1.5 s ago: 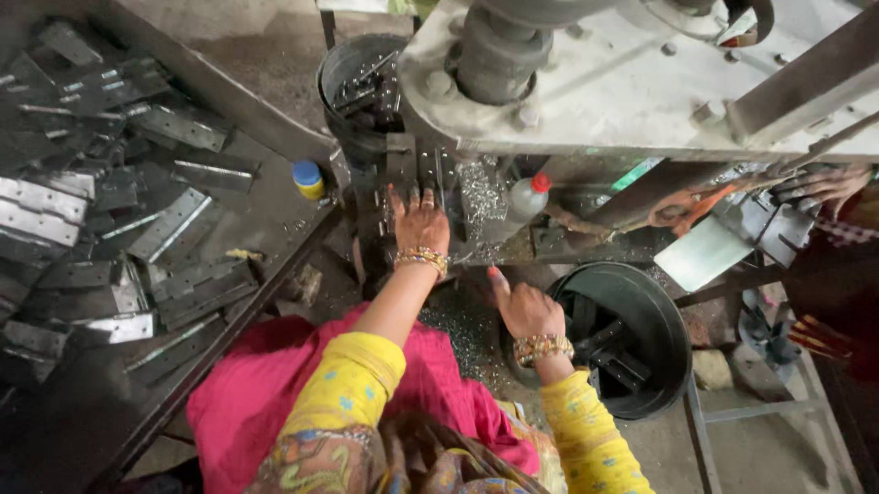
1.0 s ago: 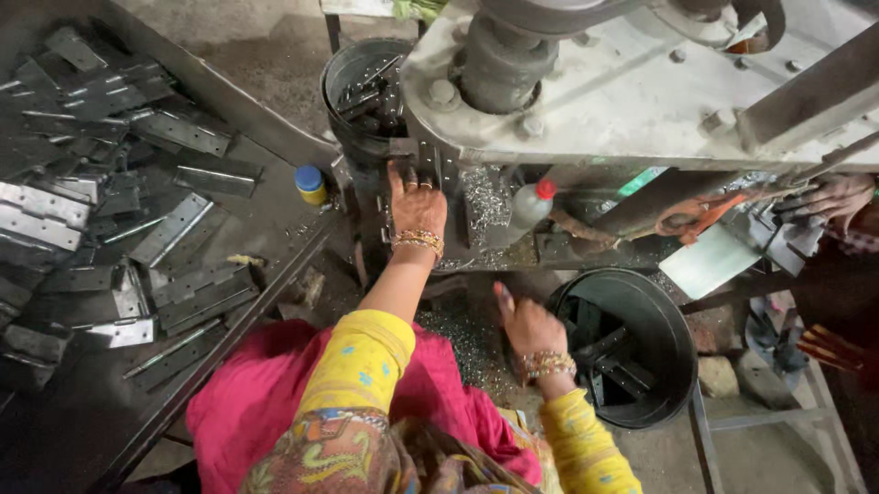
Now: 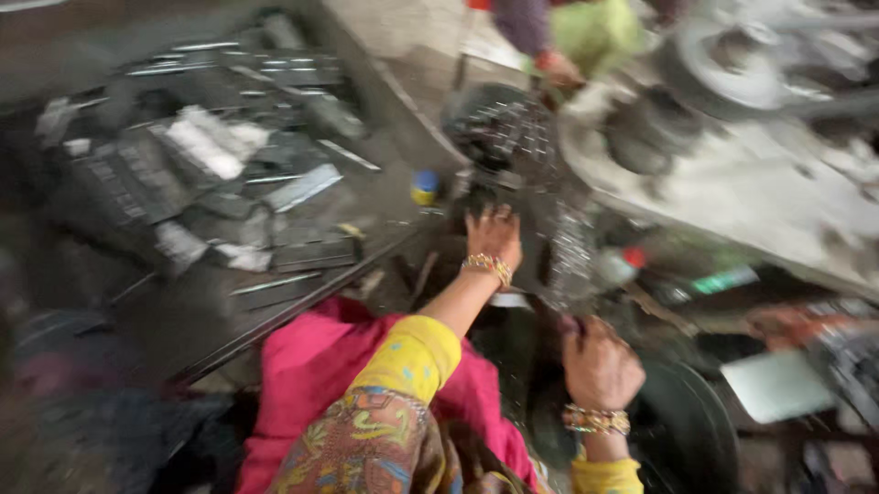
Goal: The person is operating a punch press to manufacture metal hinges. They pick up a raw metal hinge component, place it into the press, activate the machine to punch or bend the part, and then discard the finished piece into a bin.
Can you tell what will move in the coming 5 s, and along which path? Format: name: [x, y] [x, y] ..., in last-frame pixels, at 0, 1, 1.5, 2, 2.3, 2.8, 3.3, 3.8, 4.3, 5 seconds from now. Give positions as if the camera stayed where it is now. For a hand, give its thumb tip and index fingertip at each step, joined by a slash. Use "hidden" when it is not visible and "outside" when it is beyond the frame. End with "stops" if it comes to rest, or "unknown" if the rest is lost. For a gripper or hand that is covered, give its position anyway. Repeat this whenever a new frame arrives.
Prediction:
press lever handle: [560, 322] [565, 326] [545, 314] [536, 340] [538, 333] [531, 354] [526, 349] [523, 352] [566, 341] [560, 324]
steel hinge: [304, 188] [351, 215] [519, 243] [523, 226] [521, 224] [522, 212] [517, 206] [524, 196] [526, 287] [523, 239]
left hand: [507, 231]/[509, 209] [351, 210]/[353, 196] [507, 282]/[510, 260] [511, 263]/[508, 249] [519, 264]/[505, 254] [507, 257]/[506, 241] [509, 245]/[509, 236] [514, 222]/[518, 205] [493, 298]/[505, 285] [508, 268]/[504, 261]
right hand: [570, 324]/[587, 333] [585, 324]/[594, 331] [546, 327]/[569, 324] [534, 355]/[552, 364] [543, 334]/[564, 354] [539, 364]/[550, 363] [533, 360]/[543, 376] [536, 357]/[548, 378] [608, 316]/[609, 313] [586, 299]/[587, 320]

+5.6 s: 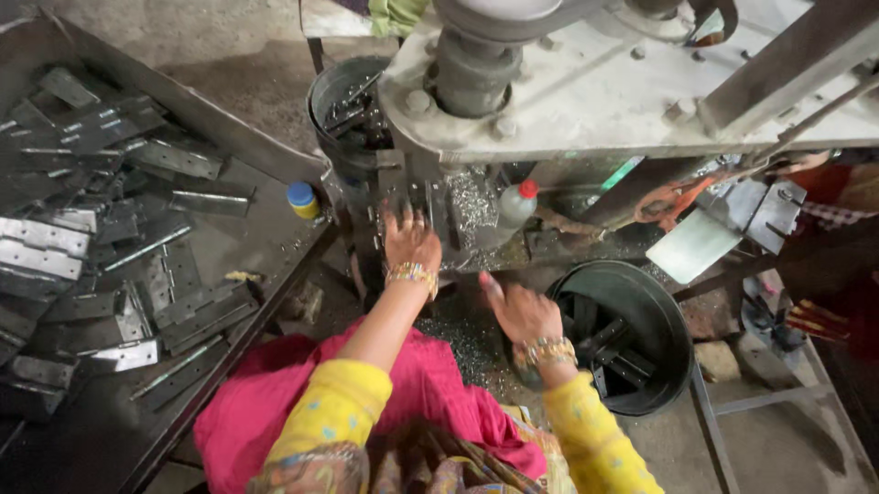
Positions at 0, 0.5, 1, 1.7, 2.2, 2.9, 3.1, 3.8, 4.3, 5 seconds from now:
press lever handle: [485, 291] [480, 296] [488, 315] [507, 300] [506, 290] [504, 293] [504, 294] [497, 291] stops
steel hinge: [423, 203] [421, 186] [419, 192] [430, 183] stops
steel hinge: [210, 200] [210, 200] [210, 200] [210, 200] [245, 209] [226, 211] [222, 205] [234, 211] [228, 225] [433, 237]
left hand: [431, 242]/[424, 229] [431, 228]/[426, 220] [423, 220]/[418, 214] [259, 232]/[259, 227] [231, 225]/[231, 216] [255, 239]/[234, 220] [276, 242]/[250, 215] [272, 234]/[257, 213] [253, 248]/[244, 224] [463, 265]/[441, 252]
right hand: [490, 290]/[514, 312] [490, 299]/[514, 325] [493, 317]/[513, 329] [534, 274]/[533, 271] [528, 260]/[532, 259] [526, 257]/[535, 258] [528, 258]/[532, 268] [518, 251]/[529, 258] [515, 254]/[521, 259] [515, 259]/[523, 257]

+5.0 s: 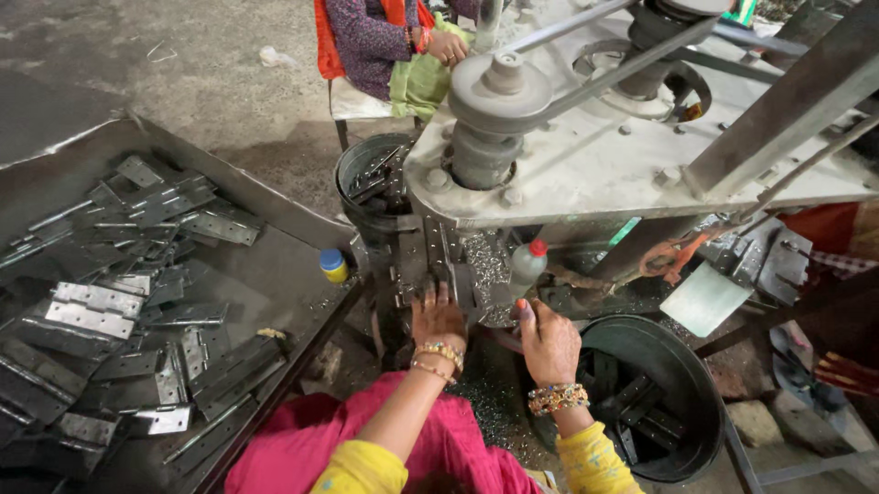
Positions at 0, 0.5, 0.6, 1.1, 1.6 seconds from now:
press lever handle: [508, 342] [497, 325] [494, 330] [506, 371] [505, 364]
steel hinge: [445, 285] [443, 280] [441, 271] [447, 269] [442, 251]
left hand: [475, 312]/[454, 301] [455, 315]/[452, 299] [444, 299]/[443, 289] [452, 303]/[447, 290] [454, 294]/[446, 276]
right hand: [523, 305]/[531, 303] [504, 312]/[523, 321] [503, 313]/[525, 326] [514, 372]/[533, 391] [513, 367]/[529, 387]

